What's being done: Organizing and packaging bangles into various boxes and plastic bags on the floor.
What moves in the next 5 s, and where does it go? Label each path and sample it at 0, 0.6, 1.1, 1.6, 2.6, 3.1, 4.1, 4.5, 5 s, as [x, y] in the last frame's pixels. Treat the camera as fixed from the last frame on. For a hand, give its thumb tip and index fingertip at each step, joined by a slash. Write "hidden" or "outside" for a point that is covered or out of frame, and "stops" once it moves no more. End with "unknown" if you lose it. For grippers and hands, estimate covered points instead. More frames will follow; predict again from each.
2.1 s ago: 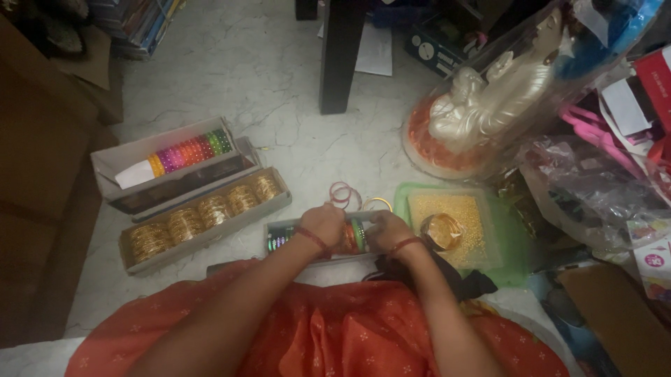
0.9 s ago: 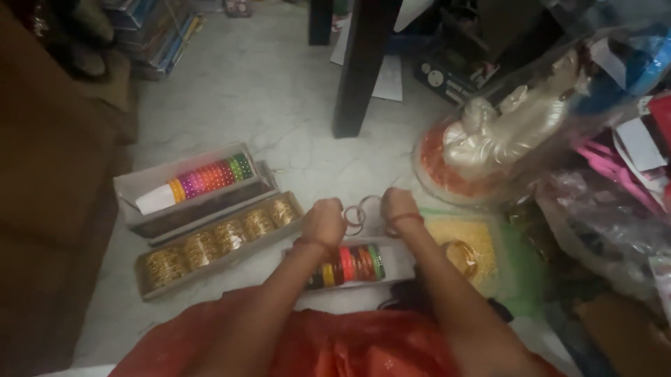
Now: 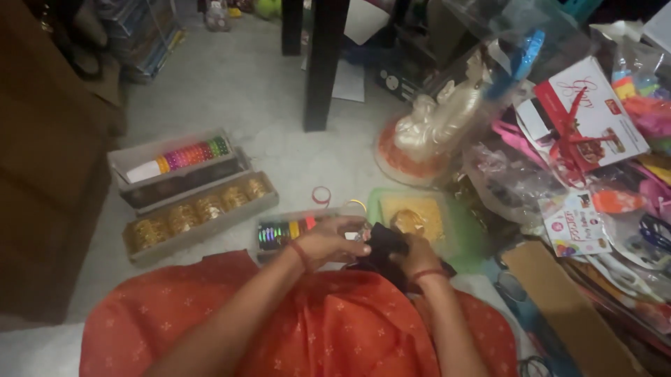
dark navy cloth: [388, 249] [382, 261] [388, 246] [400, 242] [420, 256] [417, 265] [478, 259] [442, 269] [422, 253]
bunch of dark patterned bangles: [362, 237] [358, 257] [396, 255] [401, 253] [371, 260] [404, 258] [385, 269] [382, 268] [381, 265]
left hand: [365, 247]/[370, 225] [363, 233]/[363, 254] [404, 275]/[404, 251] [396, 281]/[403, 232] [371, 248]/[372, 249] [409, 277]/[401, 266] [388, 275]/[396, 253] [385, 273]/[391, 257] [389, 273]/[395, 262]
right hand: [391, 256]/[393, 238] [376, 260]/[380, 228] [399, 244]/[395, 232] [408, 253]/[404, 234] [475, 245]/[485, 236] [433, 253]/[419, 250] [565, 262]/[574, 248] [482, 252]/[477, 247] [408, 259]/[397, 258]

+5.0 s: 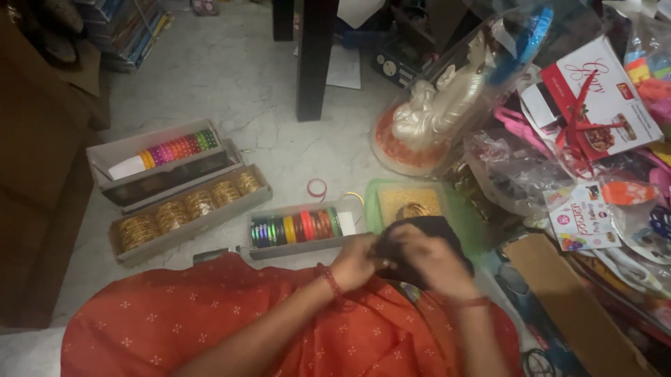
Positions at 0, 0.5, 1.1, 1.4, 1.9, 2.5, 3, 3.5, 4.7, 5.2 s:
dark navy cloth: [421, 243] [409, 257] [418, 251] [414, 261] stops
bunch of dark patterned bangles: [380, 254] [403, 242] [350, 224] [359, 241] [361, 235] [348, 228] [349, 218] stops
small red bangles: [317, 187] [317, 187] [317, 187] [317, 187] [317, 187] [317, 187] [317, 187] [313, 179] [408, 189] [448, 230]
thin gold bangle: [351, 201] [351, 201] [351, 201] [351, 201] [351, 201] [351, 201] hidden hidden [396, 222] [377, 256]
left hand: [387, 262]/[394, 252] [393, 261]/[403, 249] [350, 227]/[353, 217] [357, 243]/[354, 247] [382, 265]/[373, 260] [378, 267]/[371, 257] [375, 266]/[370, 254] [374, 259]/[370, 253] [390, 225]/[365, 208] [377, 244]/[372, 222]
right hand: [407, 248]/[395, 248] [427, 221]/[411, 215] [386, 276]/[386, 260] [374, 249]/[370, 240] [364, 231]/[368, 231] [359, 237]/[360, 228] [353, 193]/[348, 192] [326, 193]/[326, 195] [408, 218]/[410, 214] [444, 229]/[449, 215]

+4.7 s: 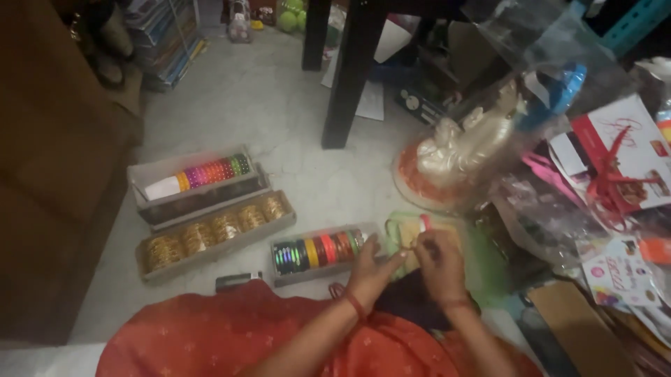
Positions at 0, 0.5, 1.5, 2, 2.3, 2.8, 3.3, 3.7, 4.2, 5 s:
dark navy cloth: [413, 299] [413, 299] [413, 299] [423, 285] [456, 290] [430, 284] [435, 290] [437, 290] [419, 289] [407, 295]
small red bangles: [425, 224] [454, 260] [406, 262] [392, 280] [404, 289] [410, 284] [413, 285] [415, 282] [419, 279] [381, 264]
thin gold bangle: [407, 250] [386, 282] [395, 282] hidden hidden hidden hidden [393, 305] hidden hidden
left hand: [400, 252]/[375, 233] [386, 271]/[382, 248] [392, 257]/[398, 249] [387, 268]/[386, 273] [392, 272]/[398, 290] [409, 303]/[415, 271] [426, 303]/[415, 312] [409, 277]/[406, 289] [409, 294]/[407, 285] [377, 259]/[385, 266]
right hand: [417, 246]/[420, 241] [453, 258]/[458, 245] [421, 278]/[425, 257] [429, 277]/[425, 268] [411, 282]/[409, 265] [403, 277]/[398, 270] [417, 280]/[417, 260] [423, 285]/[410, 260] [417, 279]/[409, 264] [406, 287]/[411, 260]

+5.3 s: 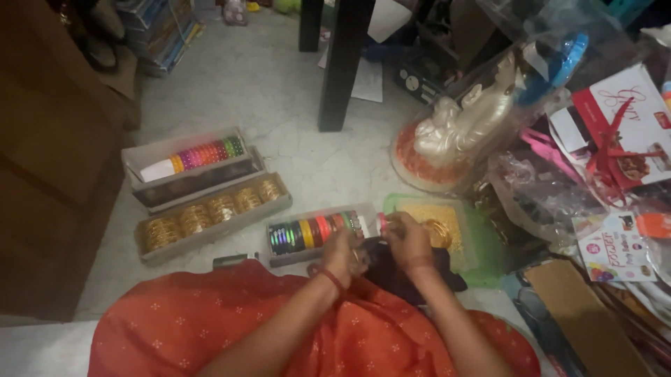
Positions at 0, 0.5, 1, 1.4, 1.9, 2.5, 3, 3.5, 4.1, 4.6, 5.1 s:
dark navy cloth: [398, 272] [398, 272] [398, 272] [409, 270] [407, 268] [441, 285] [441, 285] [441, 285] [441, 285] [429, 279] [435, 266]
small red bangles: [382, 224] [370, 224] [365, 229] stops
thin gold bangle: [355, 254] [355, 246] [357, 265] [356, 271] [379, 272] [376, 225] hidden hidden hidden hidden hidden
gold bangles in plastic wrap: [435, 234] [435, 234] [435, 234] [435, 234] [435, 234] [435, 234] [435, 234] [442, 240] [394, 263] [371, 271] [392, 288]
left hand: [351, 229]/[359, 236] [332, 221]/[358, 230] [360, 234]/[364, 244] [356, 232]/[364, 255] [378, 250]/[388, 264] [357, 240]/[359, 244] [359, 244]/[362, 244] [366, 248]/[365, 251] [370, 224]/[387, 237] [360, 234]/[365, 242] [369, 244]/[392, 254]
right hand: [383, 233]/[385, 221] [378, 227]/[378, 221] [404, 263]/[399, 255] [420, 280]/[418, 265] [417, 252]/[419, 253] [387, 231]/[388, 230] [391, 225]/[391, 220] [413, 238]/[436, 225] [377, 270]/[388, 240] [418, 292]/[418, 274] [382, 244]/[375, 240]

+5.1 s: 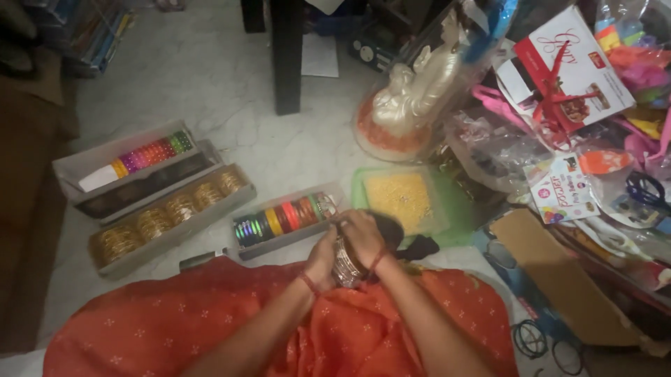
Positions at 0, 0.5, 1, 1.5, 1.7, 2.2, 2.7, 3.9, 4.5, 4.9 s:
dark navy cloth: [388, 237] [375, 261] [360, 256] [389, 244] [380, 251] [411, 238] stops
gold bangles in plastic wrap: [347, 264] [342, 244] [337, 228] [342, 240] [333, 235] [333, 241] [344, 230] [358, 219] [353, 225] [340, 214]
left hand: [332, 226]/[356, 233] [316, 212]/[319, 221] [343, 216]/[339, 206] [321, 201]/[345, 212] [314, 198]/[340, 207] [322, 216]/[339, 228] [356, 237]/[347, 217] [331, 227]/[338, 213] [330, 229]/[336, 226] [318, 212]/[310, 199]
right hand: [344, 225]/[338, 221] [340, 237]/[340, 225] [365, 214]/[346, 214] [362, 219]/[365, 214] [375, 230]/[375, 218] [349, 242]/[346, 240] [354, 231]/[362, 214] [360, 226]/[369, 214] [357, 224]/[365, 215] [351, 239]/[365, 199]

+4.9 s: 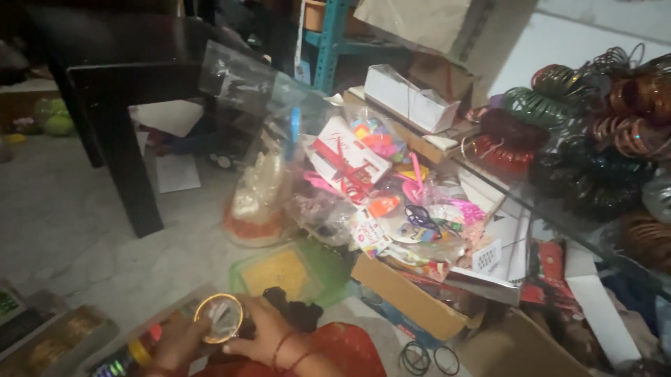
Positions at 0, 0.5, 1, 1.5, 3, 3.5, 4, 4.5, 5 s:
dark navy cloth: [291, 312] [291, 312] [291, 312] [291, 312] [291, 312] [262, 338] [223, 359] [228, 353] [258, 330]
thin gold bangle: hidden hidden hidden hidden hidden [197, 356] [196, 343] [196, 329] [195, 316]
gold bangles in plastic wrap: [219, 318] [396, 216] [524, 186] [506, 183] [524, 180] [524, 180] hidden hidden hidden
left hand: [207, 320]/[198, 309] [368, 212]/[380, 211] [502, 208]/[489, 197] [500, 195]/[492, 180] [248, 267]/[264, 274] [196, 331]/[205, 329] [219, 330]/[230, 329] [177, 314]/[196, 307] [180, 301]/[197, 314]
right hand: [230, 342]/[238, 297] [391, 245]/[403, 226] [512, 198]/[533, 186] [505, 193]/[518, 194] [258, 290]/[254, 278] [265, 311]/[262, 310] [218, 308]/[215, 309] [243, 324]/[246, 312] [197, 327]/[196, 318]

